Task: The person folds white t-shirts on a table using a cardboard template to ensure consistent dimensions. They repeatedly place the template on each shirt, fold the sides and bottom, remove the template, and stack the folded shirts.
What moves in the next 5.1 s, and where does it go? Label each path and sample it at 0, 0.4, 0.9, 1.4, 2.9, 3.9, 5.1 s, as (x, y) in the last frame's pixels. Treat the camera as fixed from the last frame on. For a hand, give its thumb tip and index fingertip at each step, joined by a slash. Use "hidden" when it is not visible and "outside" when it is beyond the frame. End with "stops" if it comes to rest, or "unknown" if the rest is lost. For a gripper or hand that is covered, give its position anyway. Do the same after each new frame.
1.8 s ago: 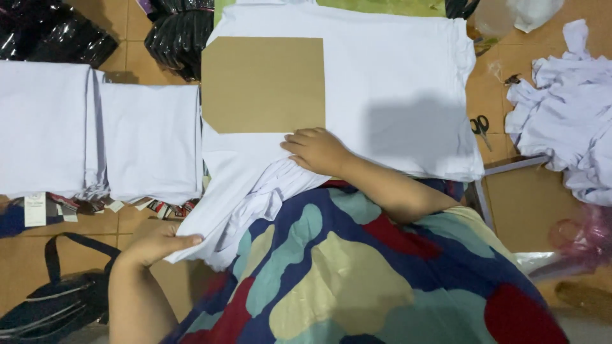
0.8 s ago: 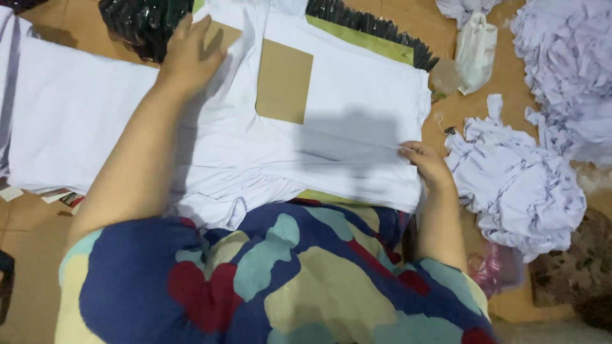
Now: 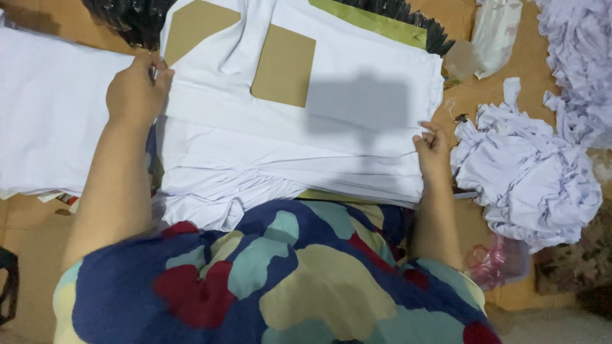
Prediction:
white t-shirt: (311, 110) (319, 100) (326, 99) (316, 108) (292, 103) (322, 110) (326, 126)
left hand: (167, 72)/(160, 72) (219, 134)/(228, 103) (210, 118)/(230, 95) (213, 129)/(230, 103) (231, 137)/(217, 101) (217, 129)/(225, 127) (229, 153)/(223, 147)
right hand: (417, 137)/(423, 124) (390, 166)/(390, 150) (407, 160)/(411, 147) (414, 166)/(404, 148) (271, 29)/(263, 26) unknown

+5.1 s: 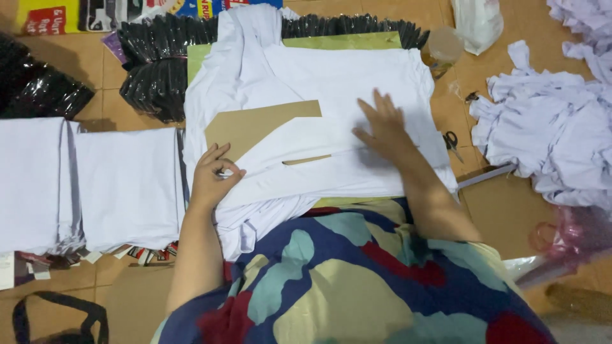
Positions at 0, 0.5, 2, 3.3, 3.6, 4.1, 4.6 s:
white t-shirt: (320, 129) (317, 131) (309, 133) (308, 138) (308, 142) (306, 141) (300, 141)
left hand: (244, 174)/(238, 171) (237, 130)/(234, 124) (246, 149)/(247, 150) (231, 140)/(236, 144) (229, 138)/(235, 141) (231, 139)/(236, 145) (239, 146)/(237, 144)
right hand: (351, 130)/(356, 102) (289, 130)/(291, 102) (292, 132)/(289, 96) (439, 102)/(428, 88) (455, 109)/(453, 91) (399, 105)/(418, 84) (305, 75)/(315, 75)

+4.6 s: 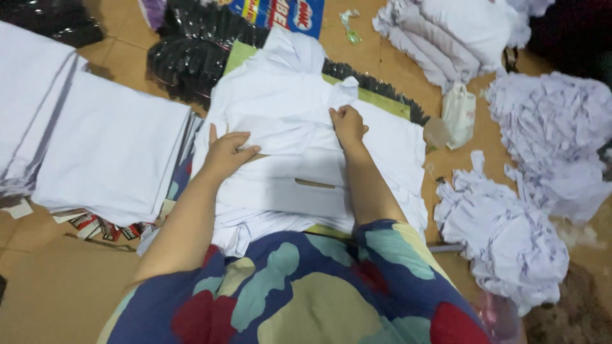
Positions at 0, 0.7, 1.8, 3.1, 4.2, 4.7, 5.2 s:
white t-shirt: (311, 162) (305, 175) (329, 171) (334, 171) (334, 170) (320, 177) (315, 166)
left hand: (258, 146)/(254, 143) (255, 160)/(262, 150) (267, 157)/(262, 160) (267, 149)/(268, 138) (252, 146)/(251, 115) (259, 168)/(259, 128) (254, 162)/(251, 123)
right hand: (333, 108)/(340, 112) (459, 242)/(462, 237) (431, 185)/(431, 185) (427, 190)/(441, 174) (435, 170)/(435, 169) (421, 183)/(427, 181) (440, 174)/(432, 166)

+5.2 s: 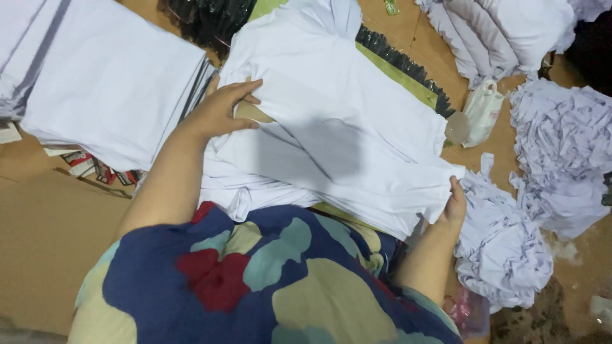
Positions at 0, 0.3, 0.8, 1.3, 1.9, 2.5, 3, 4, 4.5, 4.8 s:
white t-shirt: (320, 143) (317, 142) (283, 134) (280, 130) (301, 131) (292, 134) (298, 141) (293, 130) (320, 150) (308, 151)
left hand: (257, 128)/(259, 83) (253, 126)/(257, 88) (243, 124)/(257, 88) (234, 96)/(240, 75) (292, 122)/(287, 97) (273, 99)/(262, 73) (277, 112)/(272, 78) (318, 180)/(330, 183) (276, 136)/(286, 138) (257, 144)/(256, 132)
right hand: (447, 174)/(440, 164) (412, 138)/(412, 125) (306, 116)/(305, 100) (286, 146)/(293, 119) (237, 182)/(244, 172) (325, 121)/(340, 104) (334, 180)/(343, 156) (332, 156)/(344, 131) (373, 178)/(379, 153) (375, 167)/(368, 150)

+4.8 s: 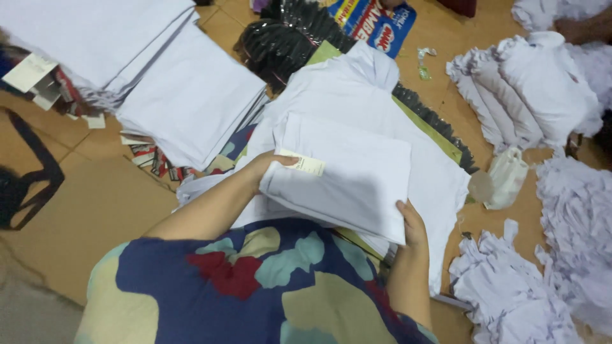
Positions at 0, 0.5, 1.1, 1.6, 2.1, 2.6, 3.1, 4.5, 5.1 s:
white t-shirt: (339, 177) (205, 92) (194, 98) (204, 98) (202, 99) (191, 104) stops
white t-shirt: (368, 119) (368, 119) (368, 119) (368, 119) (368, 119) (368, 119) (368, 119) (370, 175) (366, 169)
left hand: (297, 162)/(296, 153) (186, 115)/(176, 111) (171, 130)/(150, 130) (222, 122)/(211, 87) (233, 90)/(210, 61) (235, 91)/(211, 65) (312, 180)/(307, 144) (296, 197)/(282, 192) (343, 129)/(337, 107)
right hand: (400, 203)/(394, 187) (384, 190)/(362, 176) (380, 191)/(359, 177) (379, 193)/(358, 179) (378, 196)/(356, 183) (377, 194)/(356, 180) (398, 251)/(401, 242) (452, 292)/(451, 285) (424, 172)/(436, 161)

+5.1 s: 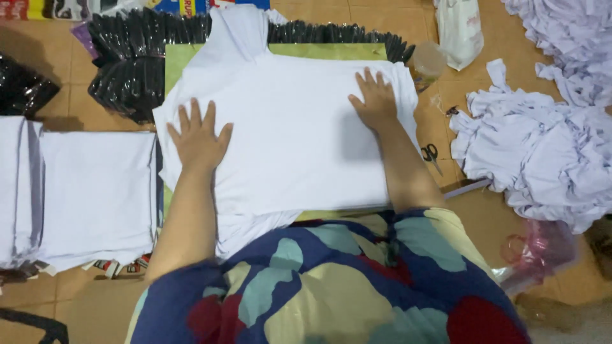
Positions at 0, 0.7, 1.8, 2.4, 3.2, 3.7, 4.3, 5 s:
brown cardboard template: (488, 229) (488, 229) (488, 229) (474, 231) (348, 104) (245, 121) (241, 135) (224, 143)
left hand: (228, 124)/(210, 105) (218, 122)/(195, 102) (210, 127)/(187, 106) (200, 129)/(184, 110) (166, 213)/(167, 223) (186, 221)/(183, 222) (185, 230)/(181, 226) (177, 227)/(182, 227)
right hand: (348, 96)/(354, 75) (375, 87)/(388, 68) (444, 240)/(468, 224) (479, 231)/(482, 227) (409, 124)/(412, 99) (297, 122)/(296, 117) (290, 133)/(288, 127) (249, 167)/(243, 146)

